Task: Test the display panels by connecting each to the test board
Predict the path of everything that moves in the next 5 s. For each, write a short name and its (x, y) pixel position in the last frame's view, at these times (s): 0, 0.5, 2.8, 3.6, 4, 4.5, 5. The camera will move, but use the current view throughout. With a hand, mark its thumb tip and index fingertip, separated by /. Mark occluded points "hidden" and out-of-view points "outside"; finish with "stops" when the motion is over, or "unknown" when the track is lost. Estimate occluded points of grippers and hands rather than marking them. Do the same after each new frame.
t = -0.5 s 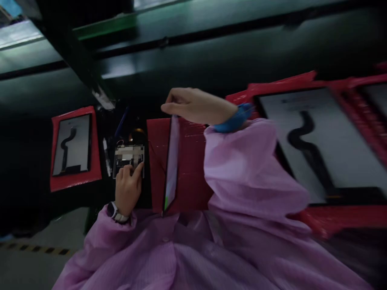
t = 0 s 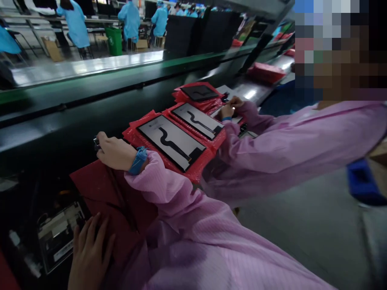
display panel with black ribbon cable: (118, 192) (106, 190) (114, 195) stops
right hand: (102, 151)/(96, 144) (109, 149)/(105, 141) (79, 205)/(78, 203) (89, 214)/(91, 213) (90, 212)/(94, 213) (90, 195)/(94, 201) (115, 156)/(115, 156)

